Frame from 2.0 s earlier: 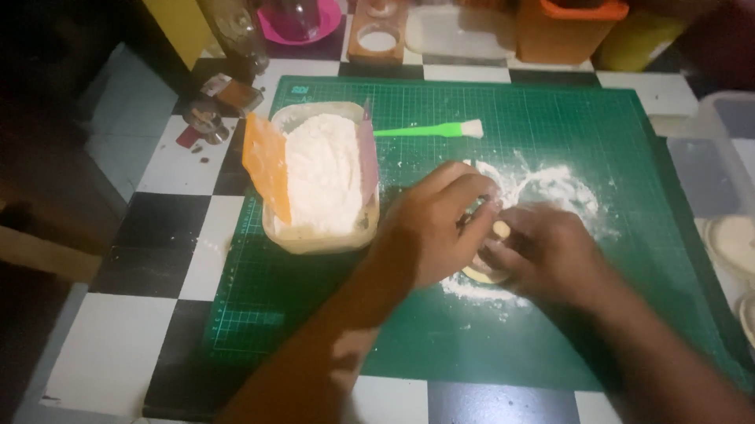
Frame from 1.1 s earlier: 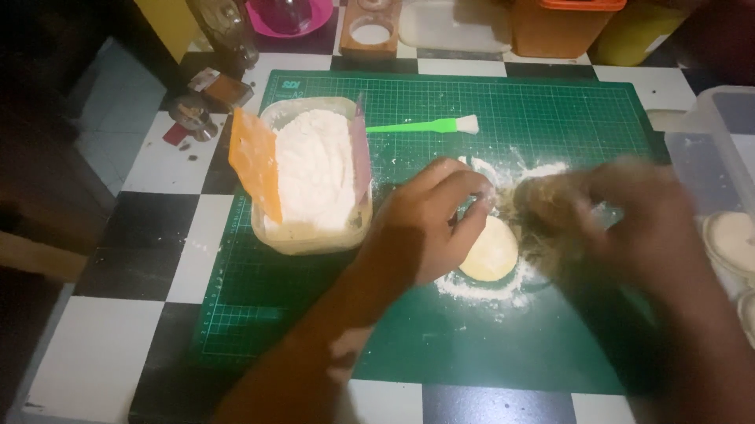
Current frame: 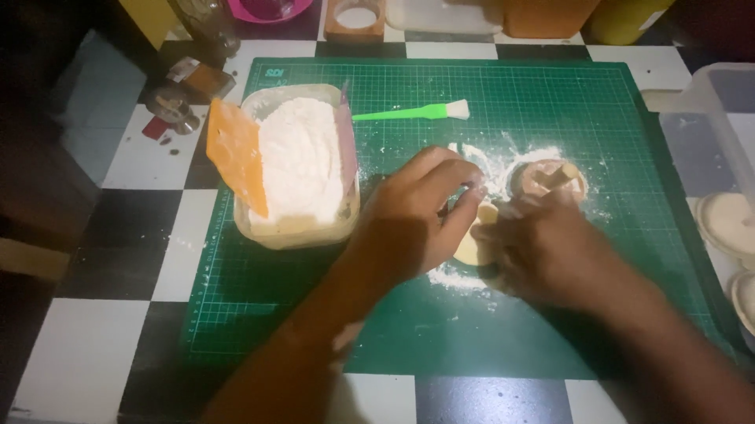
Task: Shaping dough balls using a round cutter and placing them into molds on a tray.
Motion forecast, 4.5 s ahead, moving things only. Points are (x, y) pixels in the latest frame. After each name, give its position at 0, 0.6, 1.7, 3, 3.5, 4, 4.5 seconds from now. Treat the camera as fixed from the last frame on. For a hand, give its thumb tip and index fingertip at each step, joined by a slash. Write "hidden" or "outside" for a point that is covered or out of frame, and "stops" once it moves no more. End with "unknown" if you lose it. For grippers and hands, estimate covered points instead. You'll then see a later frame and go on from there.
right hand: (489, 261)/(498, 263) (478, 255)/(485, 241) (471, 248)/(484, 252) (491, 235)/(479, 230) (482, 217)/(490, 245) (489, 269)/(484, 233) (482, 268)/(490, 256)

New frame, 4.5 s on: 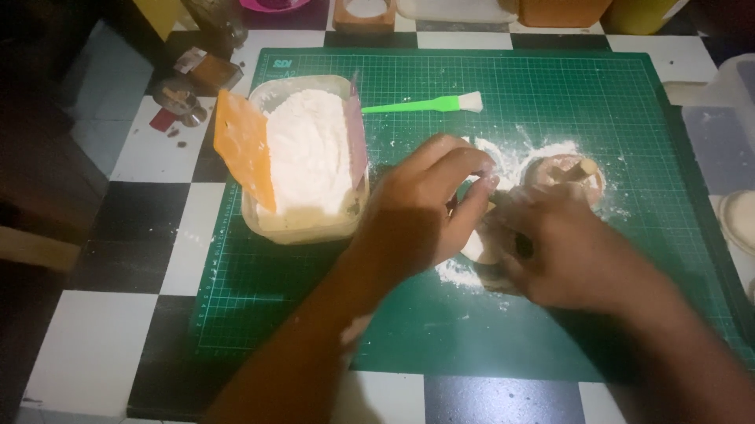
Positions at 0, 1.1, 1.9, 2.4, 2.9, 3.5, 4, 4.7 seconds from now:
round dough cutter: (565, 180) (565, 180) (565, 180) (565, 180) (565, 180) (499, 212) (493, 209) (556, 183)
flattened dough round: (487, 238) (481, 236) (478, 224) (487, 240) (486, 229) stops
right hand: (493, 265)/(500, 254) (490, 269)/(491, 252) (491, 256)/(490, 249) (480, 262)/(483, 240) (564, 187)/(571, 155) (487, 226)/(496, 240) (489, 220)/(491, 228) (552, 184)/(539, 198)

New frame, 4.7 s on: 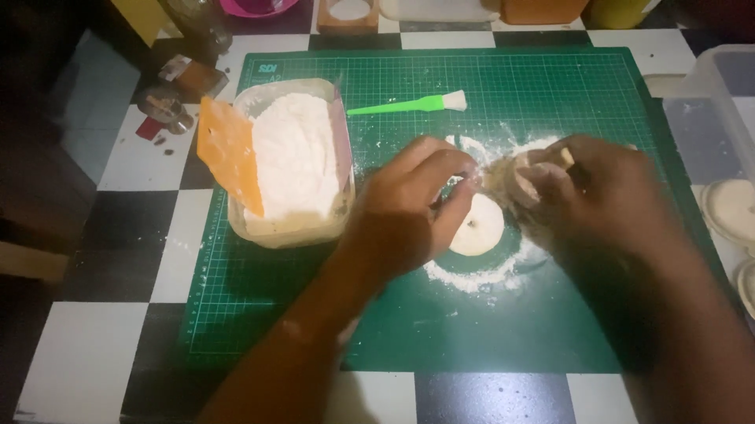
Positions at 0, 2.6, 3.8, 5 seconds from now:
round dough cutter: (537, 179) (537, 196) stops
flattened dough round: (474, 224) (474, 224) (462, 226) (482, 150)
round yellow mold: hidden outside (384, 153) (468, 151)
left hand: (478, 184)/(476, 168) outside (344, 159)/(340, 157) (444, 184)/(418, 153)

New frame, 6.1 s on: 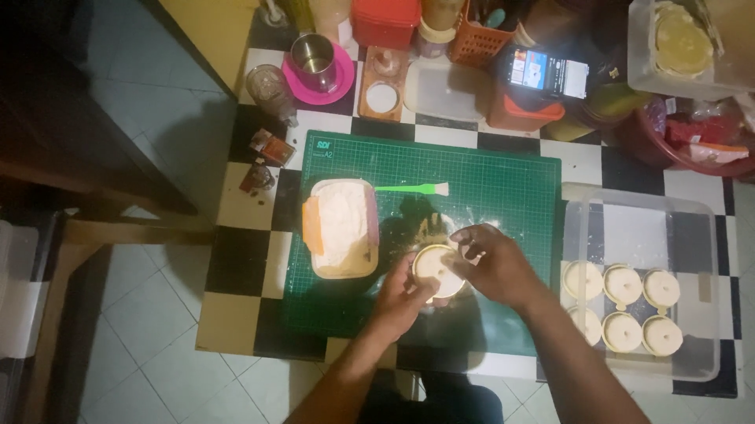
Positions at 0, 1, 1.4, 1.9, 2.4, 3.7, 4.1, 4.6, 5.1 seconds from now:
flattened dough round: (440, 272) (537, 279) (637, 267) (664, 242) (601, 224) (593, 231) stops
round yellow mold: (438, 272) (515, 280) (595, 270) (627, 248) (580, 229) (580, 234) (582, 235) stops
left hand: (439, 283)/(425, 257) (518, 287)/(508, 261) (612, 272)/(594, 254) (619, 246)/(600, 244) (545, 270)/(532, 268) (531, 284)/(528, 280) (523, 284)/(523, 284) (525, 286)/(526, 283) (528, 283)/(531, 285)
right hand: (455, 261)/(453, 240) (542, 273)/(540, 254) (657, 256)/(653, 278) (672, 229)/(656, 249) (620, 211)/(605, 227) (616, 216)/(593, 215) (620, 217)/(596, 217) (605, 252)/(599, 214) (600, 253)/(596, 215)

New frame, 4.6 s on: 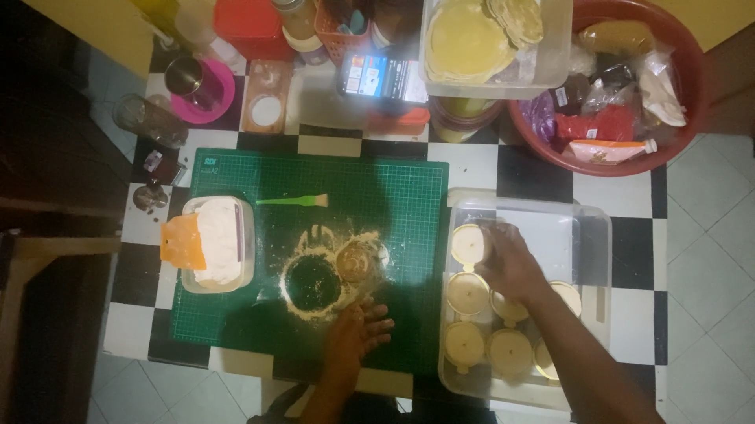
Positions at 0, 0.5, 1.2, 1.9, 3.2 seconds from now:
left hand: (358, 307)/(373, 302) (360, 304)/(376, 305) (356, 306)/(373, 305) (165, 270)/(163, 258) (161, 266)/(164, 251)
right hand: (476, 267)/(474, 226) (470, 269)/(469, 227) (470, 268)/(468, 228) (281, 258)/(284, 251) (244, 230)/(258, 228)

